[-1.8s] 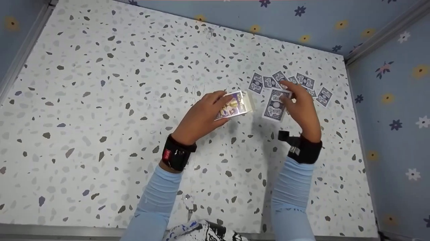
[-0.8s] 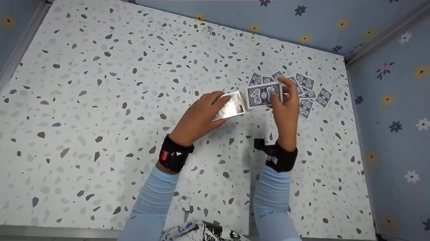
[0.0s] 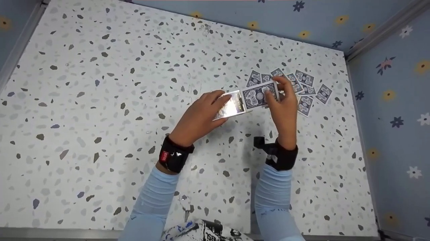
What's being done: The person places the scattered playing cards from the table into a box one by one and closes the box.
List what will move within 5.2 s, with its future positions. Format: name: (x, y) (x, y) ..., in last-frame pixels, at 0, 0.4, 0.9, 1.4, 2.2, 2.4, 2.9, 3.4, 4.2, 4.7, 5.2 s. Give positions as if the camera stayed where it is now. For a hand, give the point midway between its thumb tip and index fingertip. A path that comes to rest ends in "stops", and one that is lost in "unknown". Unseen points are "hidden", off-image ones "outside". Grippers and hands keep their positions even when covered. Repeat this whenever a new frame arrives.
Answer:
blue-backed playing card: (260, 96) (253, 98) (247, 100) (247, 102) hidden hidden hidden hidden hidden hidden hidden
blue-backed playing card: hidden hidden (288, 102) (288, 102) (288, 102) (288, 102) (286, 100) (285, 99) (286, 105) (286, 107) (277, 103)
right hand: (265, 82) (259, 84) (250, 89) (248, 90) (245, 94) (250, 92) (274, 91) (279, 93) (282, 96) (283, 94) (276, 89)

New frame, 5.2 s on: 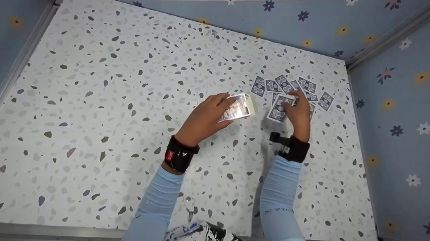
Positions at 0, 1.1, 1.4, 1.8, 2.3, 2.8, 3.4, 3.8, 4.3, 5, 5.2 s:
blue-backed playing card: (282, 108) (268, 101) (264, 102) (256, 105) (252, 105) (253, 105) hidden hidden hidden hidden hidden
right hand: (281, 95) (274, 91) (269, 91) (261, 93) (256, 94) (256, 99) (261, 97) (283, 105) (303, 106) (300, 118) (301, 117)

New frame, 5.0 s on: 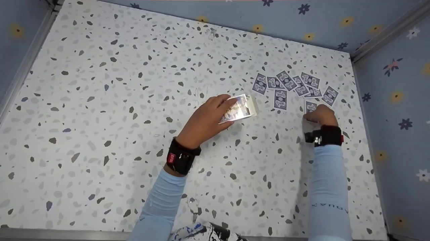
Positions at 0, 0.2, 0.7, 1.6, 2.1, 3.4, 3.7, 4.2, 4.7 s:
blue-backed playing card: (311, 110) (310, 112) (310, 116) (291, 106) (285, 103) (263, 103) (257, 106) (253, 107) hidden
right hand: (304, 114) (304, 114) (306, 117) (292, 104) (285, 97) (267, 91) (263, 93) (254, 97) (258, 96)

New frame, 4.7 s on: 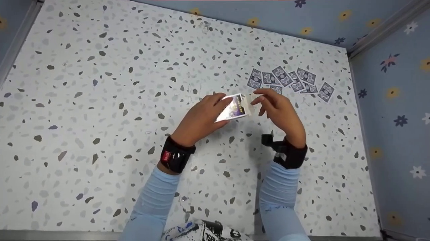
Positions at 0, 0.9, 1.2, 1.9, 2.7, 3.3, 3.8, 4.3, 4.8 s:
blue-backed playing card: (276, 92) (275, 95) (274, 98) (273, 101) (272, 111) (272, 106) (267, 95) (256, 96) (249, 99)
right hand: (252, 92) (270, 95) (268, 101) (267, 97) (269, 104) (276, 93) (274, 85) (264, 88) (255, 88)

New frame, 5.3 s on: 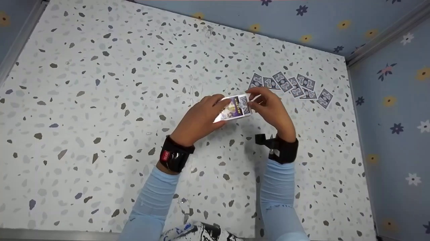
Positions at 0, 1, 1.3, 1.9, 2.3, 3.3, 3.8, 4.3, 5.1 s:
blue-backed playing card: (325, 98) (325, 98) (325, 98) (322, 96) (324, 98) (323, 102) (312, 110) (301, 109) (294, 110)
right hand: (243, 95) (241, 94) (260, 88) (314, 96) (326, 96) (321, 101) (309, 111) (293, 111) (290, 111)

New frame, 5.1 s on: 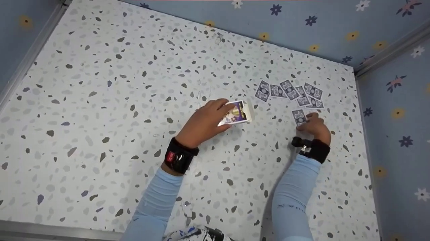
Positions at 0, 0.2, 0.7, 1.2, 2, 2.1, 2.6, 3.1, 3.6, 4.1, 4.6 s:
blue-backed playing card: (300, 118) (298, 119) (296, 120) (295, 121) (297, 116) (290, 114) (273, 104) (266, 106) (262, 109) (255, 111) hidden
right hand: (296, 119) (295, 119) (293, 120) (291, 121) (295, 105) (291, 102) (276, 94) (269, 97) (265, 99) (256, 99) (249, 103)

